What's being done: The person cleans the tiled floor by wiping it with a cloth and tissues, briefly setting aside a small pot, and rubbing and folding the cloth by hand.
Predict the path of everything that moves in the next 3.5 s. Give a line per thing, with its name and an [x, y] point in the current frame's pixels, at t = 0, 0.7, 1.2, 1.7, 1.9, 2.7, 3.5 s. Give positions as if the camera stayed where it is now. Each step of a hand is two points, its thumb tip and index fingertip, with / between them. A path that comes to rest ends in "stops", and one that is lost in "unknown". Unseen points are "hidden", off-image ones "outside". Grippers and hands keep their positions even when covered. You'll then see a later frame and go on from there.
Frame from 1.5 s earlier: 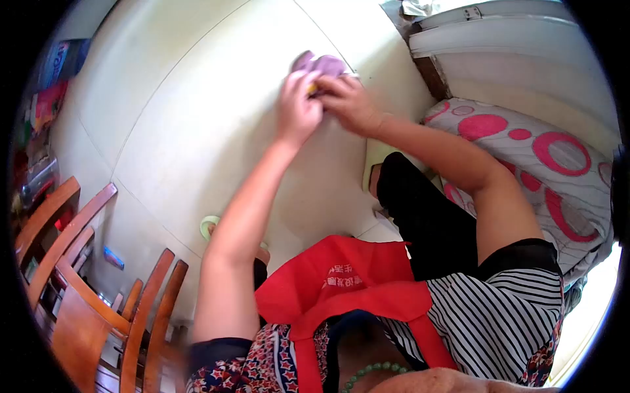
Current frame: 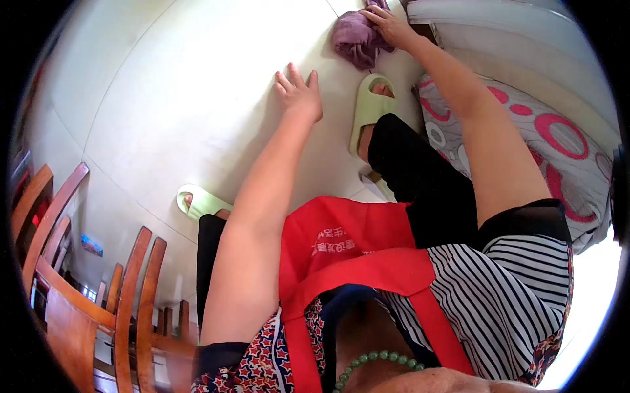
purple cloth: [358, 37] [366, 42] [274, 68] [276, 72] [355, 48] [229, 188] [142, 272]
left hand: [307, 103]/[311, 71] [366, 45]/[354, 26] [274, 57]/[249, 48] [282, 80]/[259, 71] [357, 61]/[347, 38] [222, 161]/[227, 120] [123, 274]/[144, 232]
right hand: [373, 25]/[360, 11] [366, 44]/[376, 38] [292, 60]/[277, 59] [290, 88]/[282, 69] [357, 62]/[358, 42] [284, 214]/[231, 105] [256, 172]/[248, 126]

